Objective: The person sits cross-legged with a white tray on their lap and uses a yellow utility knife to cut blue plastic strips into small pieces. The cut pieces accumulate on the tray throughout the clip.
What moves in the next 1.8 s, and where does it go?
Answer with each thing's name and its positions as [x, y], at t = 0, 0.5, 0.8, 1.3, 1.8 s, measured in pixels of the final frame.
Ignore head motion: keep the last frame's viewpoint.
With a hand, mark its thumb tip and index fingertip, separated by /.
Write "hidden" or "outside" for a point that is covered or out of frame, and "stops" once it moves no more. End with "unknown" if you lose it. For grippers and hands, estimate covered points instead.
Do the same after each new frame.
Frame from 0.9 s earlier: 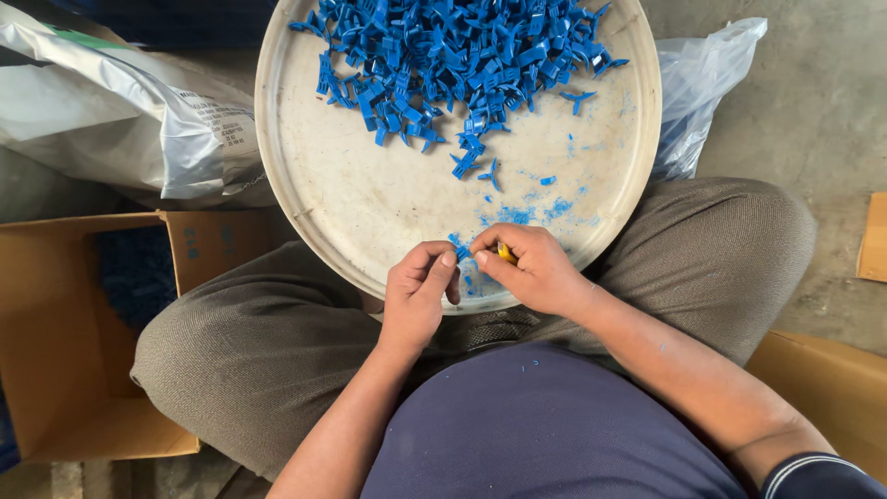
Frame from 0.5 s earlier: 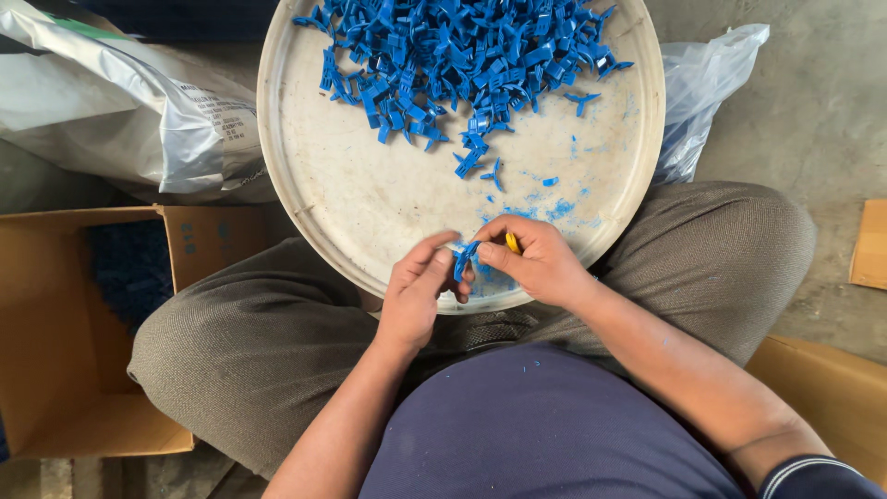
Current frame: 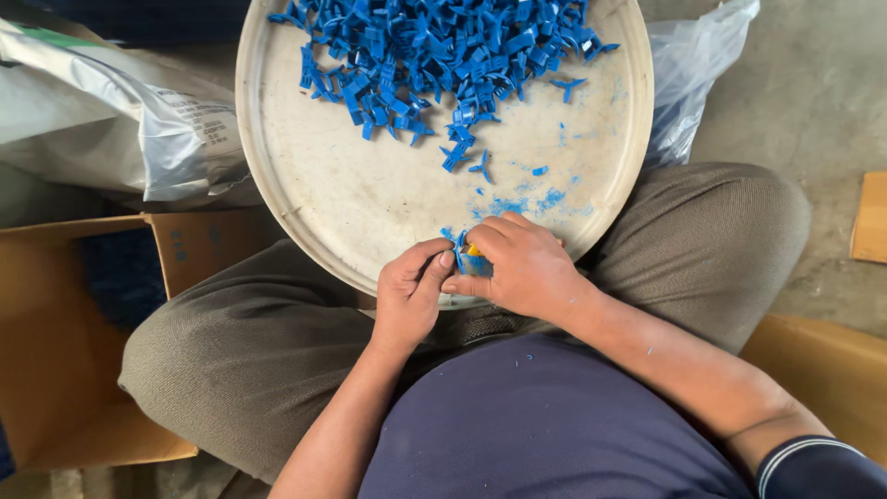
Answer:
right hand: [448, 291]/[475, 245] [449, 287]/[481, 263] [447, 286]/[477, 260] [453, 285]/[472, 249] [454, 283]/[478, 258]

